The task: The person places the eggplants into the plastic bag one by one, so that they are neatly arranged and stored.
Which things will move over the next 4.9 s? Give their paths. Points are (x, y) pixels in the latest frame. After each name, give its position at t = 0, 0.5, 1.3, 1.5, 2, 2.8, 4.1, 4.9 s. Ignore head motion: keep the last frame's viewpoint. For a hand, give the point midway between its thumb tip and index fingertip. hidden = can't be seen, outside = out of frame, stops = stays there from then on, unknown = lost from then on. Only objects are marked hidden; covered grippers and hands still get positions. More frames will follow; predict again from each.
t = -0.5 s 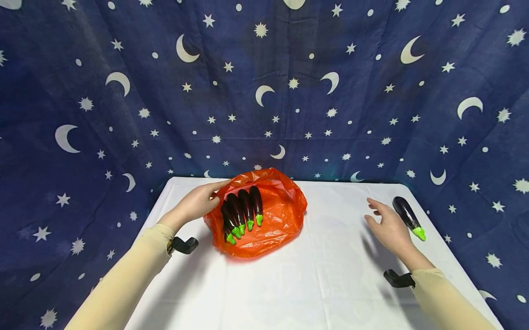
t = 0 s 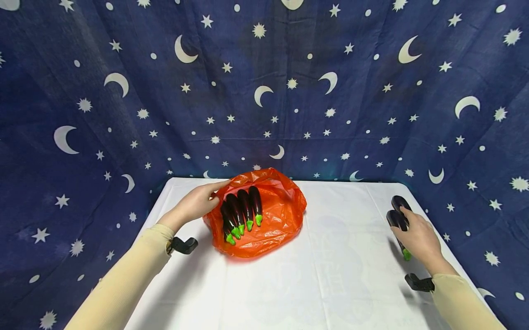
right hand: (402, 217) (406, 223) (409, 227) stops

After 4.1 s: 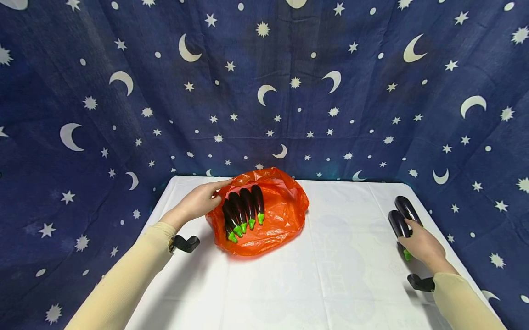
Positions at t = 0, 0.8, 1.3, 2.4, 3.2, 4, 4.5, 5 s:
dark purple eggplant with green stem: (402, 231) (401, 231) (387, 220) (343, 207) (314, 208) (282, 207) (270, 201) (270, 198)
right hand: (410, 231) (411, 230) (394, 218) (349, 204) (319, 206) (283, 204) (272, 197) (271, 196)

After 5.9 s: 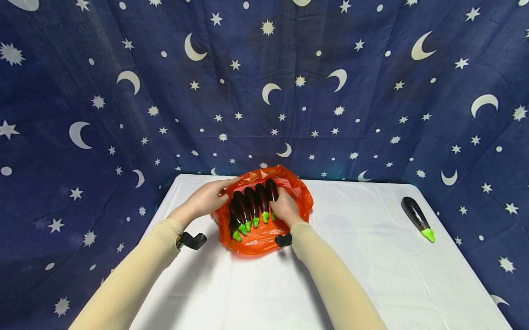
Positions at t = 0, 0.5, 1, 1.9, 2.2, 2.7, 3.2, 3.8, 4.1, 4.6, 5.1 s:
right hand: (275, 198) (274, 198) (273, 197) (274, 198) (275, 198) (280, 200) (291, 199) (304, 199) (314, 200) (342, 203) (382, 207)

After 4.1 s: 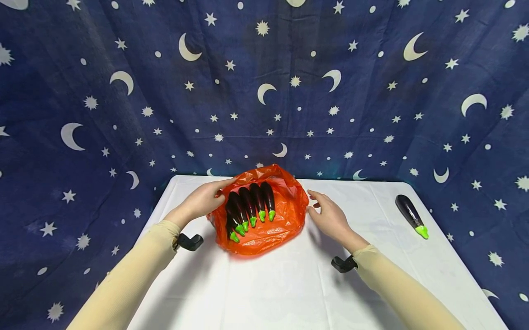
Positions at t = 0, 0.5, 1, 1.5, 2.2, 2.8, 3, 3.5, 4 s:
right hand: (310, 199) (338, 201) (376, 205) (416, 214) (423, 214) (422, 213) stops

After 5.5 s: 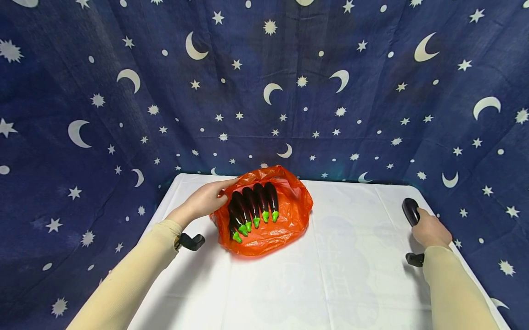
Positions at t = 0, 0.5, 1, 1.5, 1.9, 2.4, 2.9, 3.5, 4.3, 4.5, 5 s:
dark purple eggplant with green stem: (413, 216) (410, 213) (404, 208) (390, 198) (376, 193) (360, 189) (347, 187) (333, 189) (316, 196) (312, 198) (294, 202)
right hand: (425, 220) (421, 217) (413, 211) (397, 201) (382, 194) (366, 191) (353, 189) (339, 191) (321, 199) (316, 201) (299, 206)

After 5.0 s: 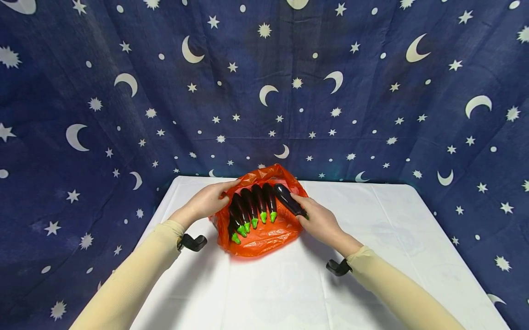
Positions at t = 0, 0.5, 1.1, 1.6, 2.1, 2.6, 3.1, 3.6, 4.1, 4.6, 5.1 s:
dark purple eggplant with green stem: (291, 202) (279, 202) (274, 197) (277, 195) (279, 195) stops
right hand: (296, 206) (282, 203) (278, 199) (282, 198) stops

